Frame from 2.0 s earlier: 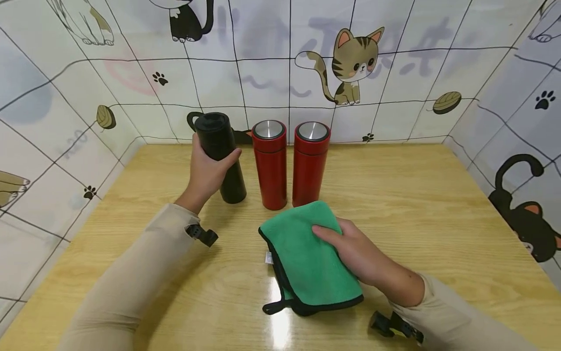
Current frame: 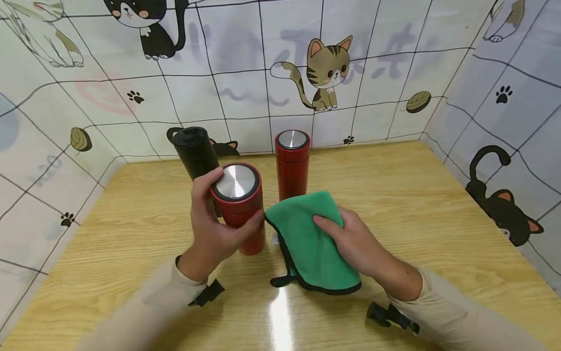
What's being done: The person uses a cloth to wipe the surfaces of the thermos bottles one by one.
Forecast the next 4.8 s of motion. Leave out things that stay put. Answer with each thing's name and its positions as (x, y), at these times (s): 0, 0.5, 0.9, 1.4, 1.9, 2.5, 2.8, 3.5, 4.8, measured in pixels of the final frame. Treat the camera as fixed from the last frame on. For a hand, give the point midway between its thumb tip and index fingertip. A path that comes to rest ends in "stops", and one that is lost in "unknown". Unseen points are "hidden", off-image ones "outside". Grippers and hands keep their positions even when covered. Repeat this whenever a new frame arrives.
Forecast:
red thermos bottle with silver lid: (244, 214) (274, 245) (277, 247) (272, 246) stops
left hand: (243, 190) (276, 216) (281, 220) (275, 219) stops
right hand: (314, 214) (321, 211) (318, 218) (311, 231) (312, 225) (313, 225) (313, 224) (313, 226) (310, 229)

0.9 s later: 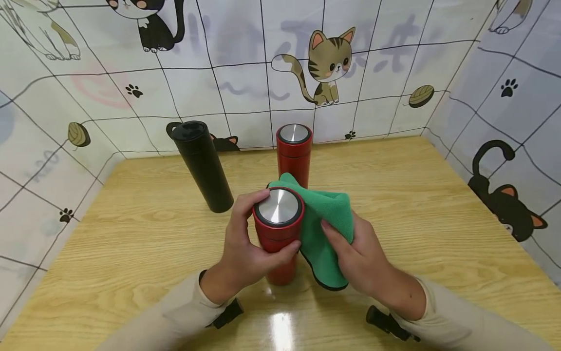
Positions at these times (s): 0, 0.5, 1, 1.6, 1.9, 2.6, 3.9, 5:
right hand: (321, 214) (313, 226) stops

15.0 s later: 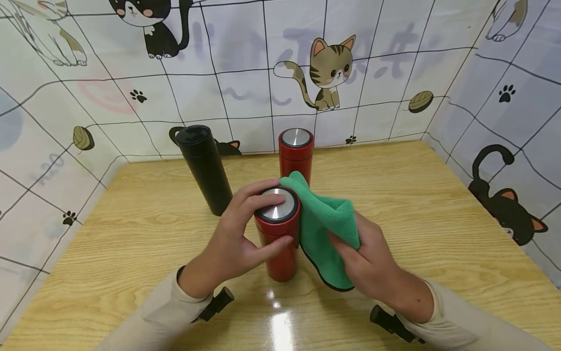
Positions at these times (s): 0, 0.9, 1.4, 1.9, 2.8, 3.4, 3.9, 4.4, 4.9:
red thermos bottle with silver lid: (280, 239) (278, 240) (278, 241) (277, 238) (276, 238) (275, 238) (264, 226) (259, 229) (252, 234)
green cloth with black trim: (324, 227) (317, 235) (317, 235) (317, 233) (317, 235) (317, 234) (323, 227) (328, 218) (309, 215)
left hand: (290, 217) (284, 217) (289, 222) (287, 215) (273, 213) (293, 229) (276, 222) (277, 224) (274, 229)
right hand: (328, 218) (317, 221) (317, 222) (318, 219) (317, 221) (318, 219) (328, 211) (326, 214) (314, 221)

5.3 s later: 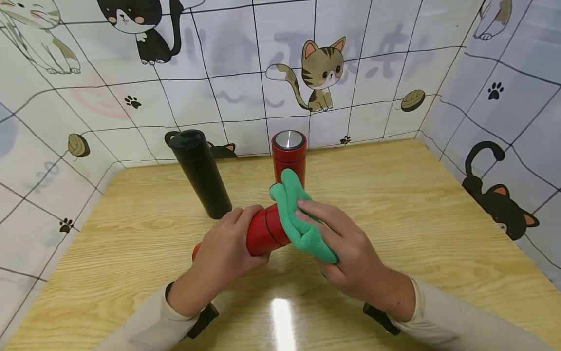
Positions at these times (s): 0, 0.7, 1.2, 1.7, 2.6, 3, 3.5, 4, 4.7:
red thermos bottle with silver lid: (247, 236) (266, 239) (247, 228) (230, 232) (155, 193) (155, 182) (168, 182) (169, 183) (166, 177)
green cloth with black trim: (299, 220) (313, 252) (306, 248) (308, 272) (301, 257) (303, 255) (302, 252) (302, 252) (312, 244)
left hand: (267, 231) (284, 228) (268, 215) (248, 217) (171, 180) (164, 166) (176, 168) (177, 169) (221, 183)
right hand: (307, 226) (306, 228) (299, 226) (300, 240) (303, 231) (304, 227) (304, 226) (304, 225) (312, 220)

